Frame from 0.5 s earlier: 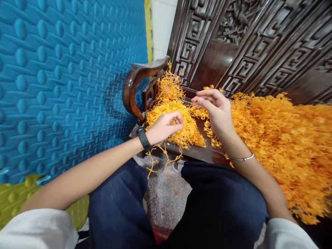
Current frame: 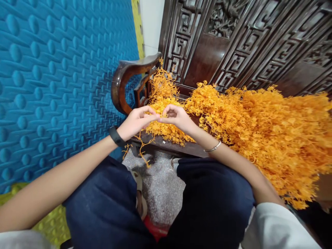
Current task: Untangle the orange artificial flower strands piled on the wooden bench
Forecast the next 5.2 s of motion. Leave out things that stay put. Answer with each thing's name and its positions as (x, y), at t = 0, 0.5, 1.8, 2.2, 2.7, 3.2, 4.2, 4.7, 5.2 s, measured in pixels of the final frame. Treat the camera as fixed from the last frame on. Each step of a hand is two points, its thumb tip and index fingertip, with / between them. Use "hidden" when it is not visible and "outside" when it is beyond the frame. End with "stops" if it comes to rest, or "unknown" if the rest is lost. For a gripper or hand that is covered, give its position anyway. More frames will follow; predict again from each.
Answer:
orange branched artificial flower stem: (141, 144) (135, 141) (145, 140) (147, 145) (149, 141) (153, 141) (152, 144) (152, 142) (154, 142)
left hand: (159, 117)/(156, 120) (151, 122)/(147, 129) (156, 108)/(152, 118) (163, 116)/(160, 124) (156, 107)/(158, 110) (164, 111)/(162, 115) (159, 107)/(157, 111) (157, 106)/(159, 110) (159, 105)/(157, 108)
right hand: (156, 122)/(165, 116) (147, 125)/(153, 126) (190, 92)/(191, 93) (178, 100)/(179, 95) (176, 104)/(174, 102) (161, 118)/(165, 118) (185, 107)/(188, 105) (174, 108)/(171, 98) (161, 115)/(158, 108)

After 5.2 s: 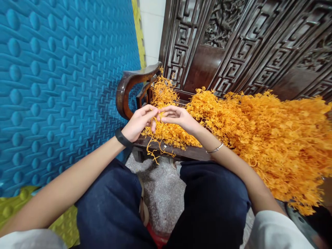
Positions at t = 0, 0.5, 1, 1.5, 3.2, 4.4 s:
orange branched artificial flower stem: (156, 145) (152, 144) (157, 146) (157, 145) (164, 121) (140, 104)
left hand: (161, 110)/(159, 114) (166, 116)/(162, 119) (165, 109)/(161, 115) (161, 110)/(160, 114) (163, 108)/(166, 115) (158, 109)/(156, 108)
right hand: (162, 120)/(159, 113) (163, 114)/(166, 115) (179, 103)/(182, 103) (180, 111)/(179, 109) (189, 89)/(173, 88) (187, 101)/(184, 102)

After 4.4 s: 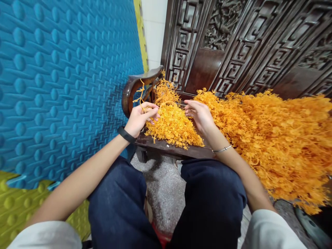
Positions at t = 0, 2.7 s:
left hand: (160, 109)/(158, 109) (179, 78)/(178, 75)
right hand: (188, 102)/(185, 103) (153, 156)/(152, 156)

